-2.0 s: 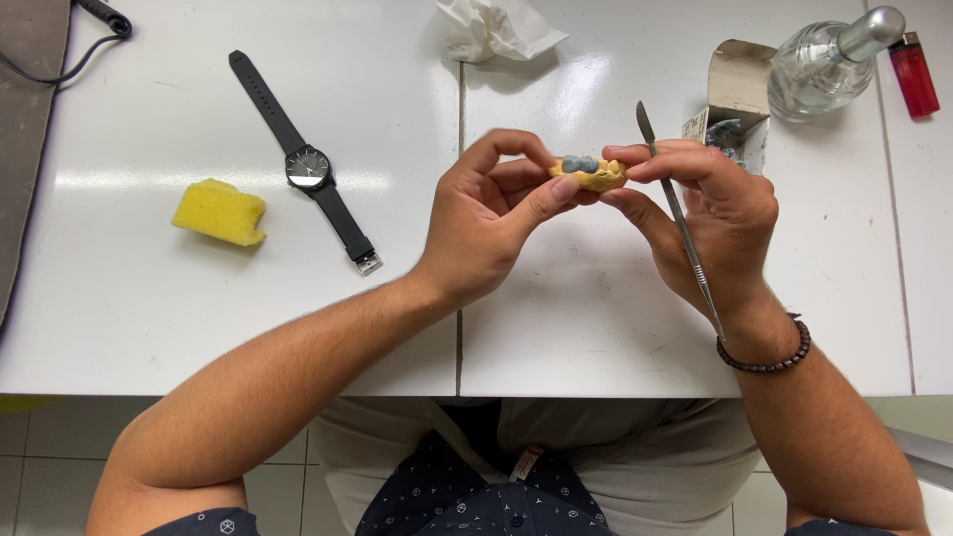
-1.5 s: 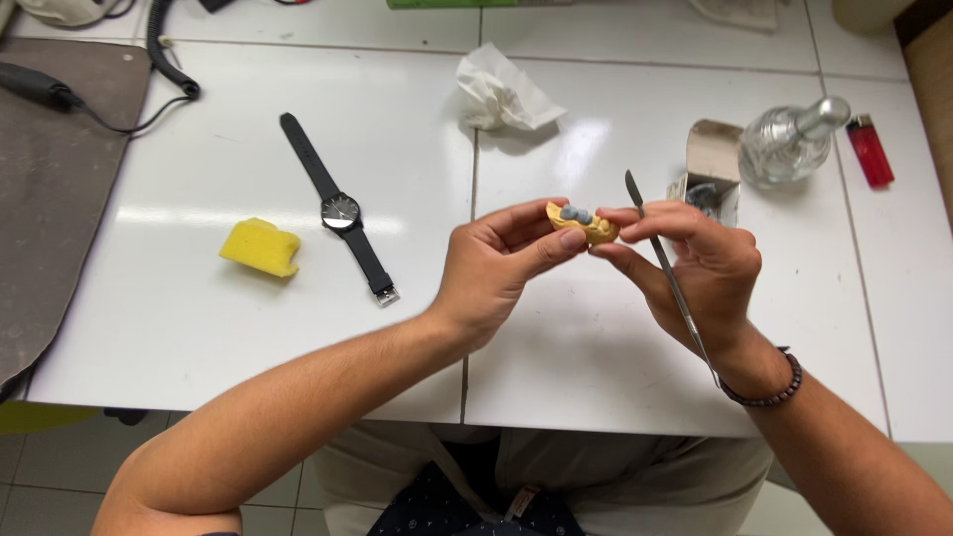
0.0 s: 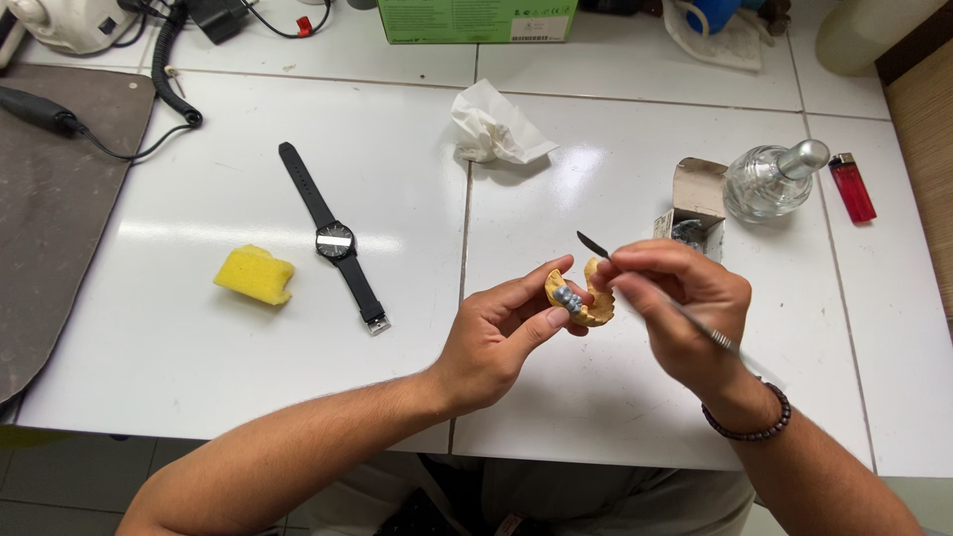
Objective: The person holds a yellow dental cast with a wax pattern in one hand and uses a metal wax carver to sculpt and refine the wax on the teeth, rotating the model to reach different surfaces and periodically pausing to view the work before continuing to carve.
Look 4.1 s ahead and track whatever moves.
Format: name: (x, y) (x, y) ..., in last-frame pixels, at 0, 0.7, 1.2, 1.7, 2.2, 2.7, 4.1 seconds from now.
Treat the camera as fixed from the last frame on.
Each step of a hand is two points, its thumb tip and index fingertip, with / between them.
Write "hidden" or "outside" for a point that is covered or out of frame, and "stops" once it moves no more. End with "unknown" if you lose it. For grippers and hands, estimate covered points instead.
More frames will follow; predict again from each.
metal wax carver: (692, 319) (691, 333) (690, 341) (688, 342) (688, 344) (688, 343) (691, 326)
left hand: (559, 314)/(569, 259) (563, 317)/(571, 271) (564, 319)/(569, 278) (562, 318)/(570, 278) (561, 319)/(568, 280) stops
right hand: (630, 278)/(616, 262) (601, 301)/(612, 293) (597, 302)/(617, 311) (595, 303)/(615, 315) (595, 306)/(613, 315) (596, 310)/(610, 317) (590, 298)/(594, 282)

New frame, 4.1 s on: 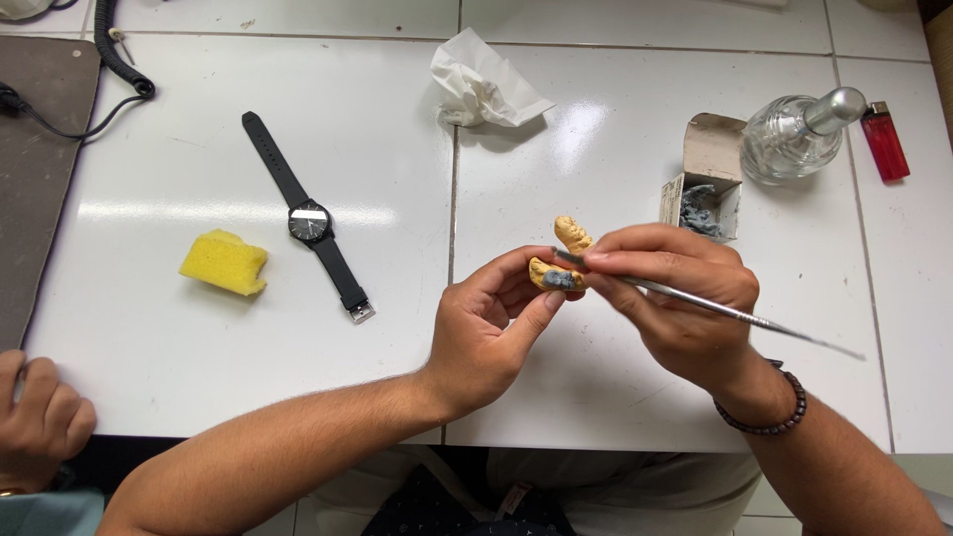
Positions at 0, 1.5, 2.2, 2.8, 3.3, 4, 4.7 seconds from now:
metal wax carver: (706, 304) (697, 312) (776, 244) (711, 282) (701, 323) (698, 318) (694, 316)
left hand: (554, 299)/(559, 252) (553, 300)/(558, 257) (553, 303)/(553, 271) (551, 297)/(554, 243) (554, 303)/(559, 253) stops
right hand: (591, 274)/(595, 256) (585, 283)/(602, 283) (694, 217)/(640, 207) (615, 261)/(613, 245) (587, 285)/(610, 286) stops

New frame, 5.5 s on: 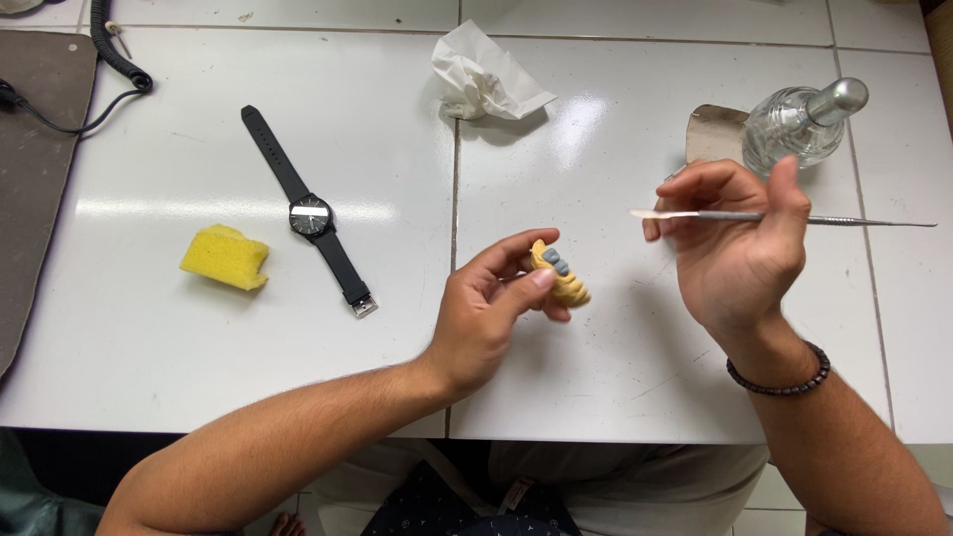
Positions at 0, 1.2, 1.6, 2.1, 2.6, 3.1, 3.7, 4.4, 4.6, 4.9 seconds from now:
yellow dental cast with blue wax: (561, 275) (569, 261) (562, 265) (559, 264) (559, 264) (536, 264) (549, 294) (577, 316) (590, 340) (577, 313)
metal wax carver: (783, 219) (704, 279) (697, 310) (693, 312) (694, 309) (772, 258) (706, 299) (747, 308) (759, 307) (765, 300)
left hand: (539, 275)/(557, 242) (557, 290)/(557, 228) (561, 297)/(566, 246) (559, 296)/(563, 247) (557, 295)/(562, 246) (557, 311)/(572, 271) (569, 348)/(578, 339) (575, 356)/(549, 362) (572, 349)/(567, 330) (573, 330)/(552, 296)
right hand: (793, 158)/(672, 203) (602, 258)/(596, 236) (587, 278)/(603, 279) (583, 279)/(599, 282) (584, 279)/(601, 282) (679, 220)/(659, 221) (595, 297)/(555, 263) (601, 339)/(563, 288) (602, 341)/(567, 309) (589, 332)/(580, 280)

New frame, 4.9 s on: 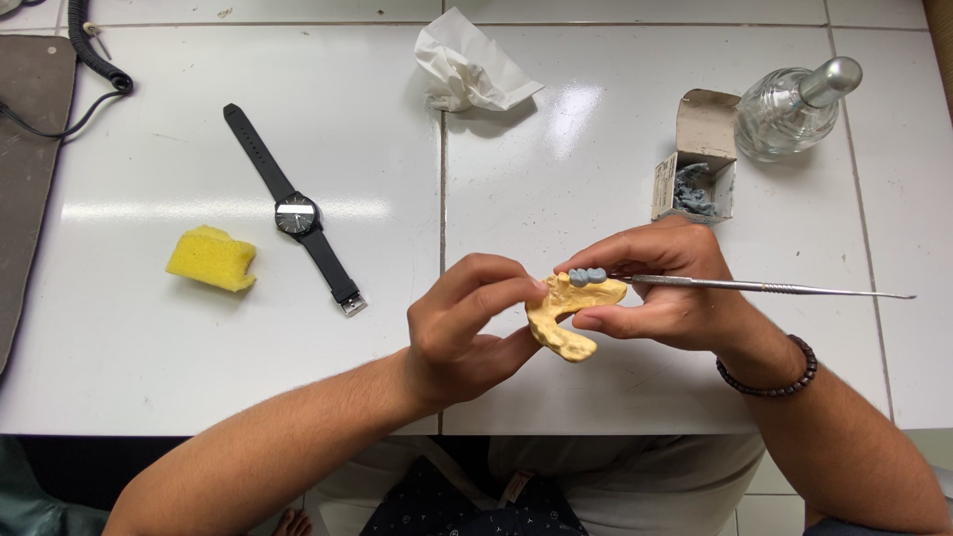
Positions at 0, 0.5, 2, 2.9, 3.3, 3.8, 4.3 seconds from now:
yellow dental cast with blue wax: (567, 304) (562, 303) (531, 273) stops
metal wax carver: (758, 286) (754, 301) (700, 291) (681, 306) stops
left hand: (564, 321)/(540, 287) (566, 319)/(537, 281) (542, 276)/(540, 251) stops
right hand: (580, 322)/(571, 270) (575, 314)/(569, 265) (585, 255)/(590, 241) (577, 260)/(600, 268) stops

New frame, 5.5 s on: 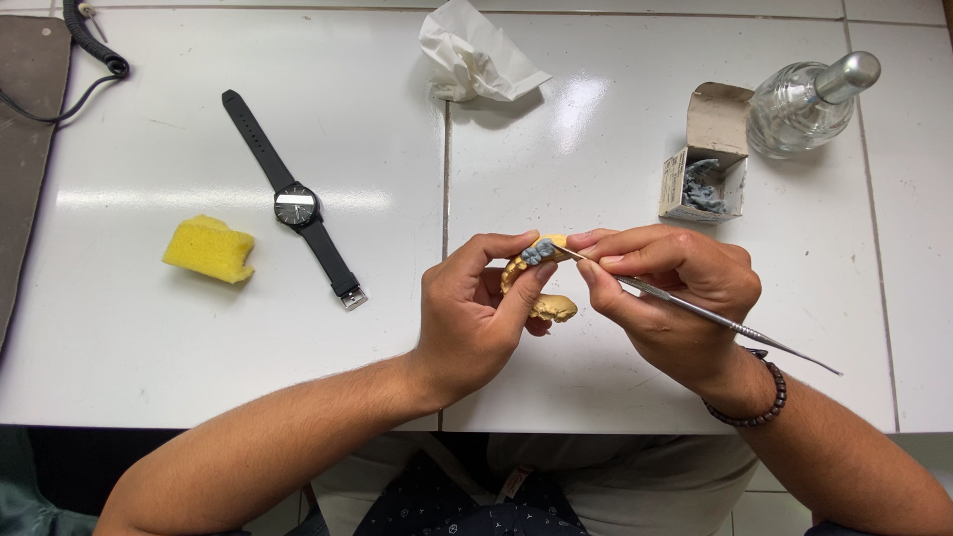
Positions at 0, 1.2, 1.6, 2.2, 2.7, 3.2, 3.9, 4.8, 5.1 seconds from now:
metal wax carver: (695, 308) (724, 255) (726, 280) (720, 288) (717, 288) (744, 238) (700, 338) (722, 315) (716, 311)
left hand: (542, 273)/(543, 245) (549, 272)/(554, 262) (550, 274)/(558, 242) (551, 273)/(558, 245) (551, 274)/(557, 244) (545, 265)/(557, 252) (550, 284)/(548, 259) (544, 269)/(563, 259) (549, 276)/(564, 247)
right hand: (585, 257)/(610, 266) (614, 228)/(621, 224) (603, 252)/(621, 264) (600, 250)/(623, 264) (596, 252)/(619, 266) (633, 201)/(646, 214) (586, 272)/(612, 282) (609, 259)/(629, 263) (605, 257)/(628, 260)

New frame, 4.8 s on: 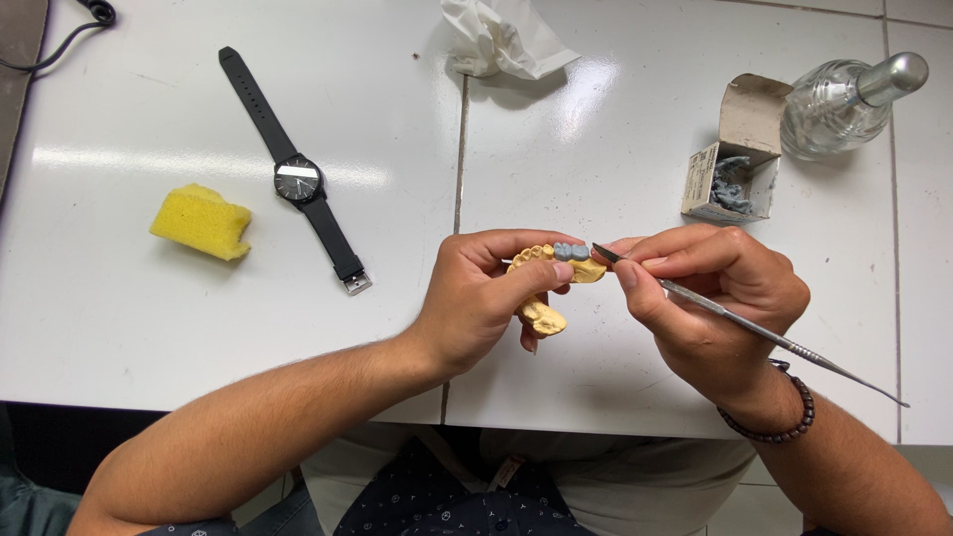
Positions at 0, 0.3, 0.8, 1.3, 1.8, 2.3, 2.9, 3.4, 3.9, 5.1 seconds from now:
yellow dental cast with blue wax: (552, 277) (555, 277) (562, 274) (559, 276) (557, 276) (560, 277) (559, 279) (545, 239) (548, 250) (543, 253)
metal wax carver: (749, 325) (742, 320) (740, 331) (738, 341) (738, 321) (737, 334) (759, 313) (751, 305) (752, 313) (747, 317)
left hand: (562, 266)/(580, 256) (567, 274)/(584, 244) (571, 278)/(587, 233) (570, 279)/(577, 241) (569, 269)/(578, 253) (572, 277)/(574, 251) (573, 271)/(589, 256) (586, 293)/(555, 200) (571, 282)/(572, 210) (590, 289)/(561, 221)
right hand: (631, 259)/(652, 264) (626, 256)/(651, 261) (626, 263)/(655, 262) (616, 270)/(641, 262) (621, 258)/(646, 256) (615, 267)/(640, 272) (639, 253)/(658, 256) (624, 258)/(647, 264) (616, 264)/(639, 275) (617, 261)/(636, 255)

